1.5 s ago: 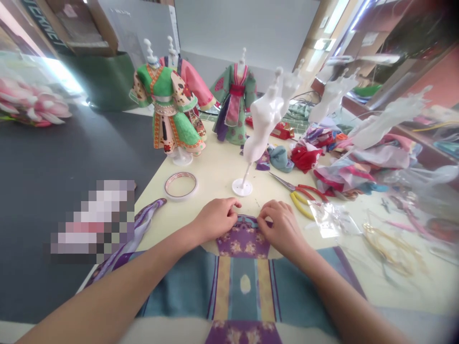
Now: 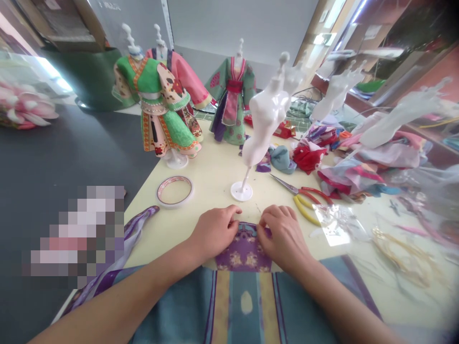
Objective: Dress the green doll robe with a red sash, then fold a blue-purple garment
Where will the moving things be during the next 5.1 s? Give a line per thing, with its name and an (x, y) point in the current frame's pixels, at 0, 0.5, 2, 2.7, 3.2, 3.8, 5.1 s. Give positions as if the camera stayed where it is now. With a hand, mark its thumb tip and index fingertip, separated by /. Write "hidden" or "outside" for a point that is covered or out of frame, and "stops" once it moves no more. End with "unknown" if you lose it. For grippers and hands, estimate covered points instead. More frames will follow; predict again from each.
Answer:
right hand: (262, 223)/(262, 230) (261, 222)/(261, 230) (260, 222)/(262, 229) (263, 223)/(262, 222) (266, 225)/(258, 226) (272, 238)/(257, 226) (259, 239)/(249, 226)

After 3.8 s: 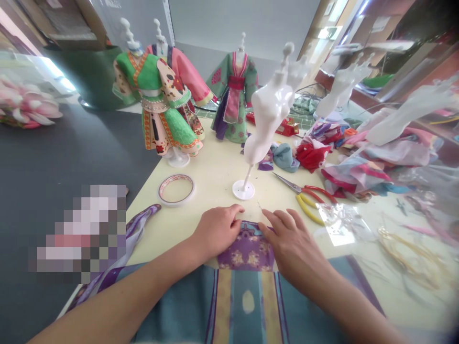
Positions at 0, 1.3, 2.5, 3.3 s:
right hand: (275, 237)/(259, 225) (261, 238)/(251, 225) (261, 236)/(254, 227) (250, 237)/(245, 223)

